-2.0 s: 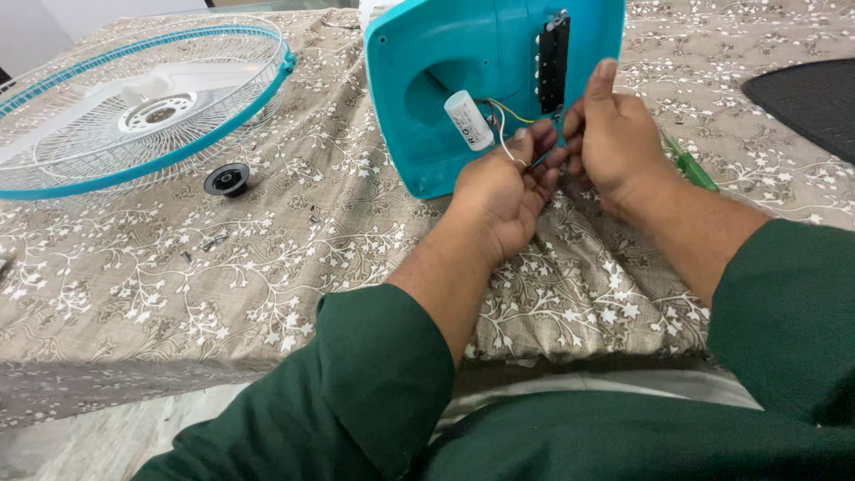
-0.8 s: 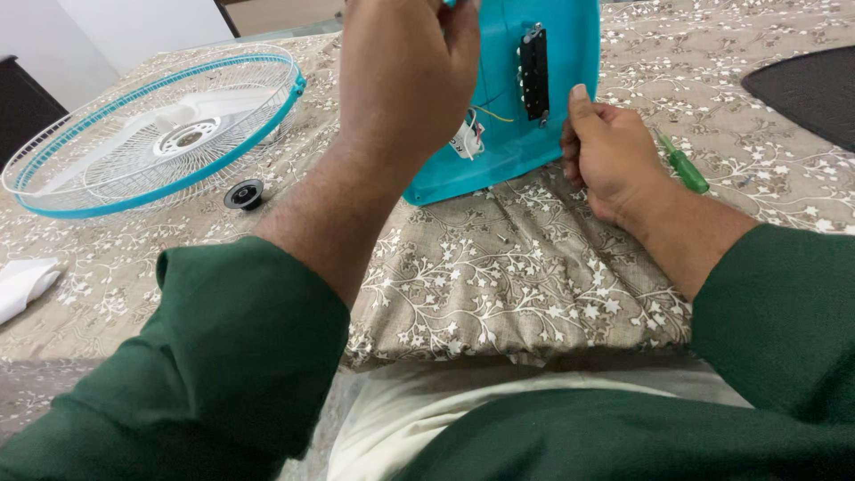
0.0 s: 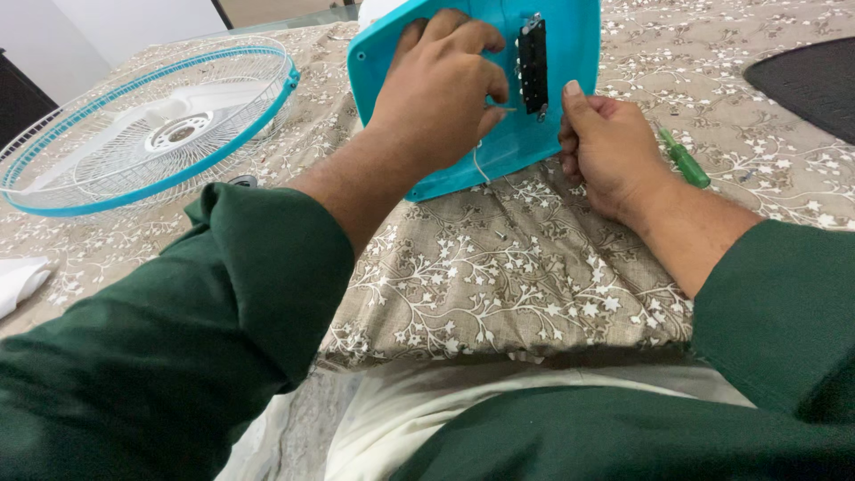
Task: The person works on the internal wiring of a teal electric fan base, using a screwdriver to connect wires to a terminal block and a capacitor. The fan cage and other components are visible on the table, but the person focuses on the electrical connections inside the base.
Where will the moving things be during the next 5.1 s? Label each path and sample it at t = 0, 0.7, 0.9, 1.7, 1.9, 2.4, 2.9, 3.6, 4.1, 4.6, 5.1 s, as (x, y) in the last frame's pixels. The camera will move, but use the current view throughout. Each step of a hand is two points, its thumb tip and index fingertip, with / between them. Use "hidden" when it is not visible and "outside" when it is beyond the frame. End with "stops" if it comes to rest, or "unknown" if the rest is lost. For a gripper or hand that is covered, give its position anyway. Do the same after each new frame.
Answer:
left hand: (494, 115)/(500, 98) (512, 63)/(503, 65) (508, 46)/(503, 44) (497, 63)/(499, 75) (486, 70)/(495, 75) (490, 67)/(490, 72) (502, 54)/(497, 36) (517, 58)/(511, 36) (508, 58)/(508, 47) (504, 69)/(504, 56) (508, 63)/(502, 49)

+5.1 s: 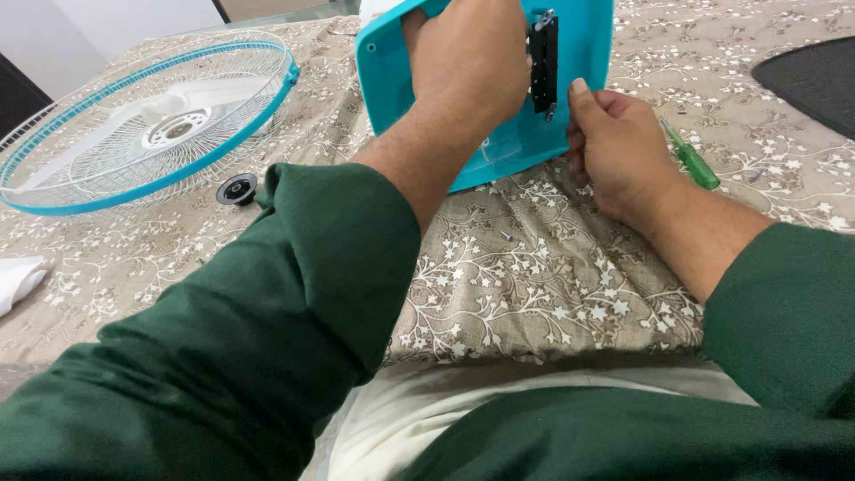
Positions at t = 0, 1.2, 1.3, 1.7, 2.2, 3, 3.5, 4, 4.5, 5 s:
white wire: (485, 154) (485, 154) (485, 154) (485, 154) (485, 154) (485, 154) (485, 154) (485, 154) (469, 139) (466, 126)
left hand: (510, 59)/(504, 45) (510, 57)/(511, 29) (514, 57)/(511, 29) (508, 65)/(508, 44) (515, 39)/(521, 49) (514, 52)/(516, 53) (513, 46)/(521, 49) (451, 99)/(467, 62) (464, 149)/(474, 157) (466, 147)/(474, 155)
right hand: (578, 85)/(575, 125) (548, 73)/(557, 16) (548, 78)/(555, 19) (550, 81)/(556, 10) (548, 84)/(556, 5) (545, 85)/(553, 4) (545, 88)/(555, 8) (535, 114)/(546, 98) (488, 170)/(484, 165) (491, 124)/(478, 152)

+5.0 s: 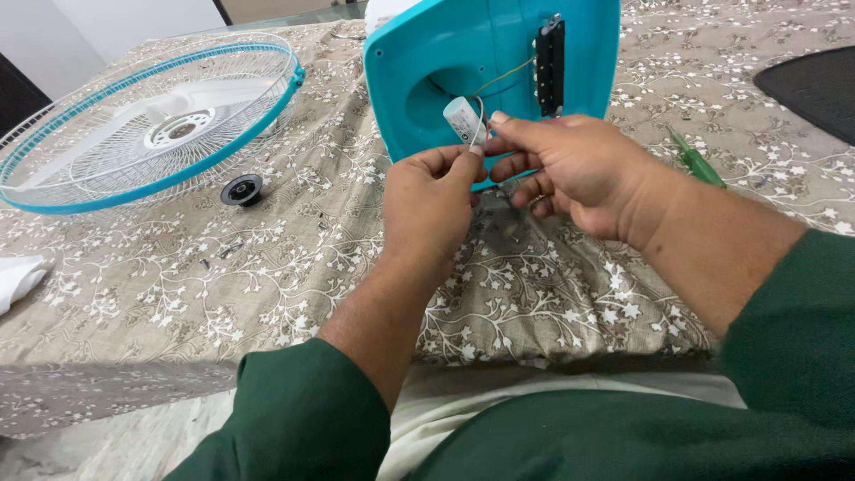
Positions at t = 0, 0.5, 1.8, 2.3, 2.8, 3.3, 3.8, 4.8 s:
red wire: (490, 124) (513, 118) (530, 125) stops
white wire: (478, 128) (482, 130) (508, 122) stops
left hand: (475, 149)/(483, 158) (480, 158)/(479, 163) (552, 131)/(559, 140) (547, 128)/(554, 147) (550, 132)/(563, 142) (549, 130)/(559, 147) stops
right hand: (501, 126)/(488, 154) (534, 132)/(542, 151) (578, 132)/(569, 142) (561, 145)/(566, 127) (569, 135)/(562, 145) (565, 144)/(573, 134) (586, 129)/(574, 137) (570, 119)/(571, 151)

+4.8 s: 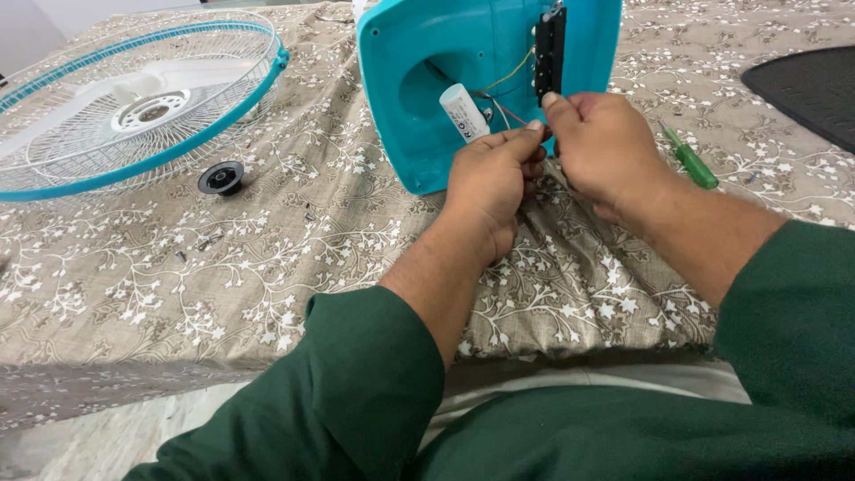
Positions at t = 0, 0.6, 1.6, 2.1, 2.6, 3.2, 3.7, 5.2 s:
red wire: (517, 118) (518, 119) (518, 123) hidden hidden hidden hidden (520, 89)
left hand: (537, 124)/(546, 137) (536, 124)/(544, 140) (559, 119)/(574, 153) (561, 143)/(566, 126) (513, 131)/(516, 117) (518, 96)/(498, 93) (525, 99)/(502, 98) (518, 98)/(509, 86)
right hand: (562, 113)/(561, 146) (551, 124)/(567, 121) (626, 69)/(578, 139) (590, 101)/(587, 141) (572, 118)/(587, 149) (571, 119)/(584, 149) (570, 120)/(583, 148) (548, 74)/(526, 82)

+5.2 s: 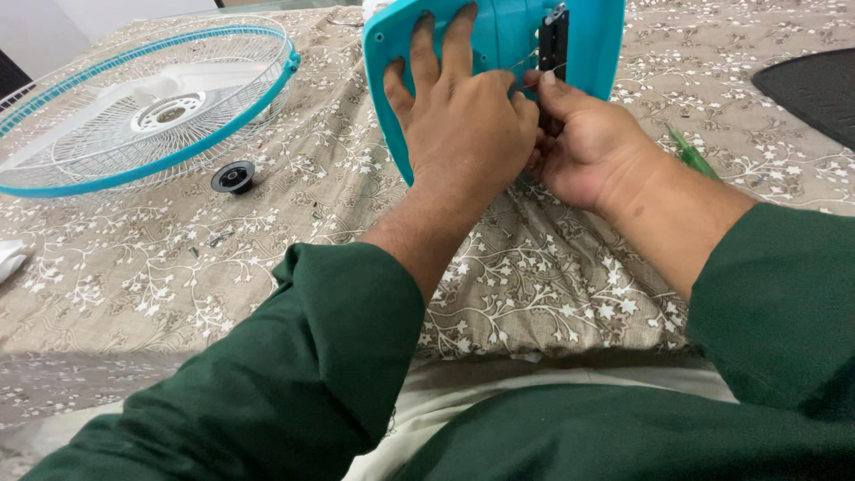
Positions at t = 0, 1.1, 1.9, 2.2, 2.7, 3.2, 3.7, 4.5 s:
red wire: (521, 91) (527, 99) (525, 101) (529, 103) (523, 122) (536, 121) (541, 118) (531, 115)
left hand: (517, 99)/(510, 87) (520, 110)/(515, 107) (507, 118)/(500, 119) (535, 113)/(519, 108) (531, 124)/(524, 124) (533, 124)/(526, 126) (537, 131)/(533, 126) (525, 126)/(525, 117)
right hand: (550, 76)/(528, 83) (539, 79)/(540, 100) (550, 78)/(552, 96) (539, 83)/(545, 105) (555, 85)/(566, 122) (550, 123)/(549, 115) (553, 91)/(556, 136) (540, 110)/(530, 123)

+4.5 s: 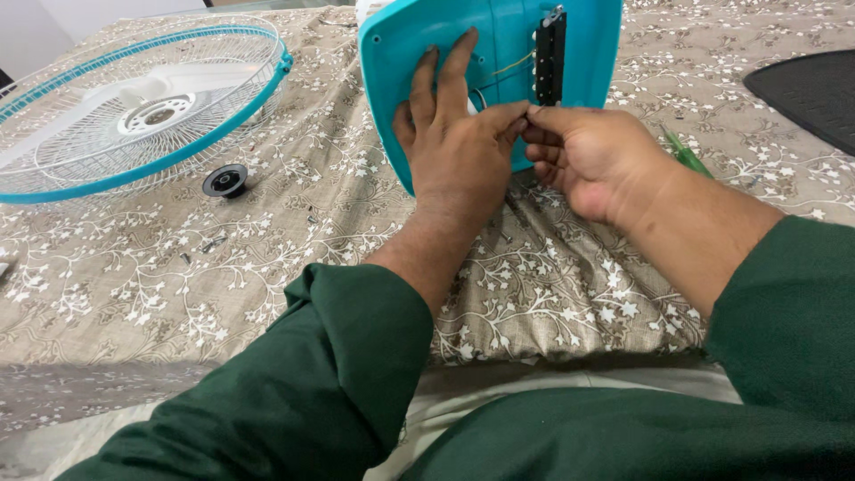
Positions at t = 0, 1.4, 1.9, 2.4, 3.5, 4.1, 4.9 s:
red wire: (528, 115) (523, 99) (523, 98) (522, 99) (527, 90) hidden hidden
left hand: (522, 125)/(522, 116) (514, 119)/(518, 97) (516, 121)/(517, 97) (517, 121)/(516, 100) (519, 107)/(511, 95) (522, 77)/(506, 4) (524, 80)/outside
right hand: (536, 109)/(527, 123) (536, 86)/(519, 96) (533, 82)/(518, 93) (535, 80)/(518, 94) (538, 80)/(523, 91) (540, 84)/(537, 95) (538, 80)/(539, 85)

